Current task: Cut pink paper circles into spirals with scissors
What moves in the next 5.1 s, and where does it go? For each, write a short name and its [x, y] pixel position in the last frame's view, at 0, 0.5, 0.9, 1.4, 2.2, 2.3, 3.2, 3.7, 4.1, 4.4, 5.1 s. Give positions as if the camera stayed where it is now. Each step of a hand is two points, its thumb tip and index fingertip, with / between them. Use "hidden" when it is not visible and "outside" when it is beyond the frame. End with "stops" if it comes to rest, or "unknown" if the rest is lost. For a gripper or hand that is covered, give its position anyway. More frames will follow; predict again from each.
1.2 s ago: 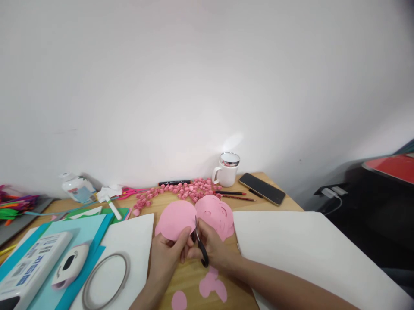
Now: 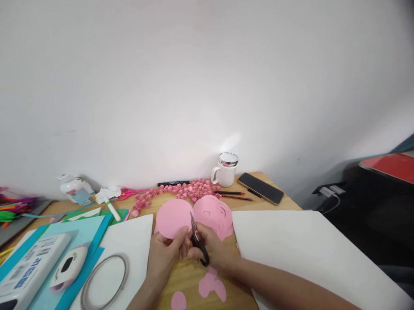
left hand: [189, 228]/[188, 247] [190, 230]/[185, 249] [190, 229]/[182, 248] [187, 226]/[184, 243] [188, 228]/[180, 248] [187, 228]/[179, 247] [188, 227]/[180, 247] [186, 226]/[178, 246] [184, 224]/[177, 241] [184, 223]/[175, 246] [185, 226]/[175, 250]
right hand: [190, 259]/[190, 243] [187, 257]/[193, 236] [186, 251]/[188, 237] [186, 252]/[189, 239] [187, 255]/[193, 238] [186, 253]/[191, 238] [185, 250]/[194, 237] [186, 249]/[192, 235] [187, 246]/[192, 237] [184, 254]/[191, 242] [185, 250]/[192, 237]

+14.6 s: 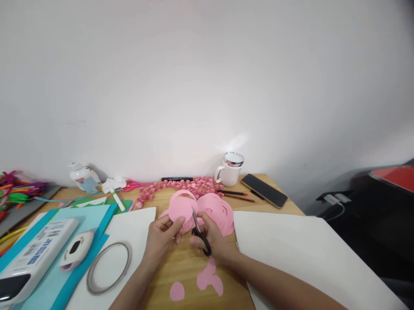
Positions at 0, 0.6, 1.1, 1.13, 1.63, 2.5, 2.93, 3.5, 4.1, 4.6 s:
right hand: [187, 241]/[193, 222] [187, 241]/[196, 222] [188, 240]/[195, 223] [188, 240]/[195, 223] [187, 244]/[191, 229] [184, 247]/[201, 228] [186, 244]/[201, 229] unknown

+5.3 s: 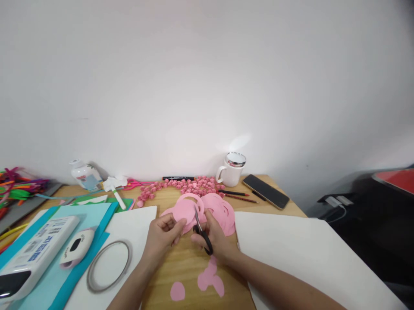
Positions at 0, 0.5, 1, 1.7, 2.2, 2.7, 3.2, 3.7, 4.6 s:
right hand: [188, 239]/[199, 224] [190, 240]/[193, 214] [187, 247]/[192, 211] [186, 245]/[193, 209] [188, 243]/[193, 210] [188, 246]/[192, 211] [186, 247]/[193, 209] [189, 241]/[192, 210] [185, 248]/[193, 211]

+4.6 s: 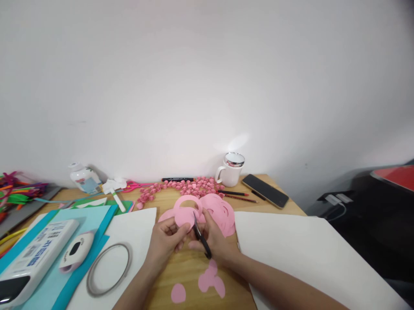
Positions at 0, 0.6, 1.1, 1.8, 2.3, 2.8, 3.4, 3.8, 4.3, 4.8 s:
left hand: [191, 224]/[185, 236] [187, 222]/[178, 235] [182, 216]/[177, 229] [193, 224]/[186, 240] [189, 223]/[183, 237] [184, 219]/[180, 234] [192, 223]/[185, 240] [189, 221]/[182, 238] [180, 216]/[180, 224] [190, 223]/[185, 240]

